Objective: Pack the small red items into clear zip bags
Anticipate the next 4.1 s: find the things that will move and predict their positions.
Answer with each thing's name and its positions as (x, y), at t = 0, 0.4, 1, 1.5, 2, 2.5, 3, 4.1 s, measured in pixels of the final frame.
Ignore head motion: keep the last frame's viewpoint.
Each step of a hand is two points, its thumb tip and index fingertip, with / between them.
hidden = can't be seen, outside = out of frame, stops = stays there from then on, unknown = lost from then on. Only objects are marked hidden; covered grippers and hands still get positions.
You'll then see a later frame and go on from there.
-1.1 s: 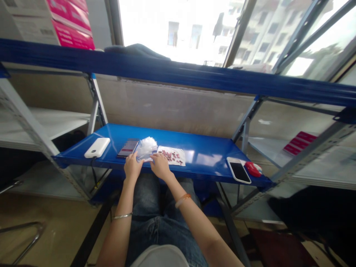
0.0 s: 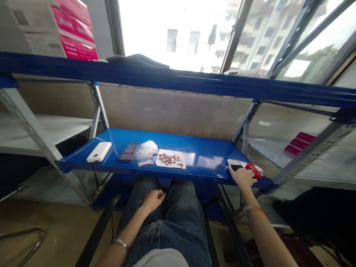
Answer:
right hand: (230, 166)/(245, 171) (229, 166)/(241, 170) (244, 178)/(244, 171) (243, 177)/(243, 172) (242, 175)/(244, 171) stops

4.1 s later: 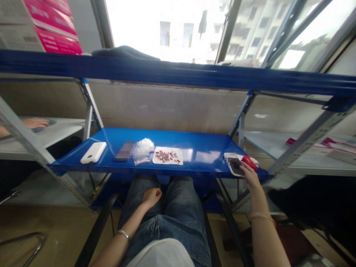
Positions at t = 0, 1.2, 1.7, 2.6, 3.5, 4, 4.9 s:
small clear zip bag: (142, 155) (142, 155) (142, 155) (142, 155) (143, 154) (142, 153) (174, 155)
left hand: (161, 193)/(161, 196) (160, 194)/(161, 196) (160, 193)/(161, 196) (160, 193)/(161, 195) (145, 161)/(146, 158) (141, 163)/(142, 159) (175, 164)/(176, 162)

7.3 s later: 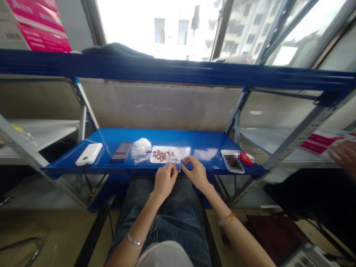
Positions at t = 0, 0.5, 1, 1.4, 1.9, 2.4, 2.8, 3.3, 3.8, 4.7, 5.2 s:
small clear zip bag: (175, 164) (177, 168) (176, 170) (168, 167) (162, 165) (161, 164) (157, 162) stops
left hand: (175, 169)/(176, 173) (178, 173)/(180, 168) (179, 176)/(179, 162) (173, 169)/(169, 159) (169, 166)/(165, 157) (168, 165)/(165, 156) (163, 161)/(156, 152) (160, 162)/(154, 155) (161, 163)/(156, 156) stops
right hand: (182, 165)/(181, 162) (179, 172)/(176, 163) (178, 174)/(175, 166) (224, 155)/(223, 146) (243, 160)/(241, 156) unknown

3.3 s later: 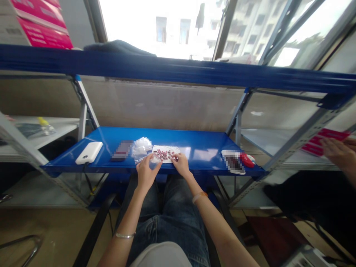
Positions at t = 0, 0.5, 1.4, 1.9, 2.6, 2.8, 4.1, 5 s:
small clear zip bag: (155, 162) (156, 163) (157, 164) (157, 164) (159, 165) (165, 165) (159, 164) (161, 165)
left hand: (160, 162)/(155, 155) (162, 163)/(157, 156) (163, 164)/(158, 156) (162, 164)/(157, 156) (165, 165)/(160, 158) (169, 167)/(165, 158) (164, 164)/(160, 158) (166, 163)/(163, 156)
right hand: (172, 159)/(171, 158) (176, 158)/(172, 156) (178, 160)/(179, 161) (198, 151)/(198, 154) (198, 147)/(199, 150) (172, 159)/(175, 160) (166, 160)/(166, 159) (163, 157)/(163, 159)

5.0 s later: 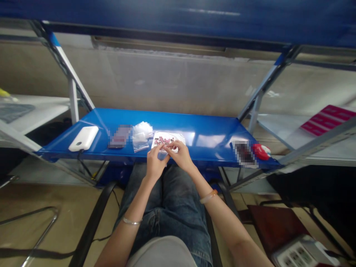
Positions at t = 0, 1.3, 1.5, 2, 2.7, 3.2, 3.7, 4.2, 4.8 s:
small clear zip bag: (163, 154) (156, 155) stops
left hand: (169, 153)/(166, 145) (158, 147)/(155, 143) (157, 147)/(154, 144) (158, 148)/(155, 144) (164, 151)/(160, 144) (158, 148)/(154, 143) (163, 150)/(160, 143) stops
right hand: (165, 147)/(165, 149) (173, 146)/(174, 146) (169, 147)/(170, 147) (164, 147)/(165, 147) (161, 146)/(160, 145) (168, 146)/(169, 146) (162, 143)/(163, 144) (183, 140)/(183, 141) (238, 150)/(254, 149)

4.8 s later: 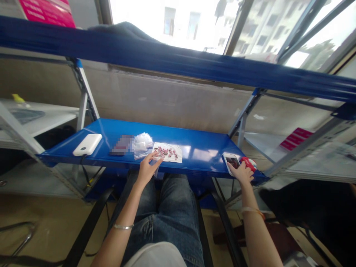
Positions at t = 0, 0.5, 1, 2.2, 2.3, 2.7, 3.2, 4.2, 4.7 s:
right hand: (228, 163)/(243, 163) (235, 162)/(238, 164) (225, 165)/(241, 164) (225, 166)/(239, 164) (225, 165)/(239, 164) (224, 165)/(236, 164) (222, 162)/(235, 161) (174, 156)/(175, 157) (165, 153)/(164, 153)

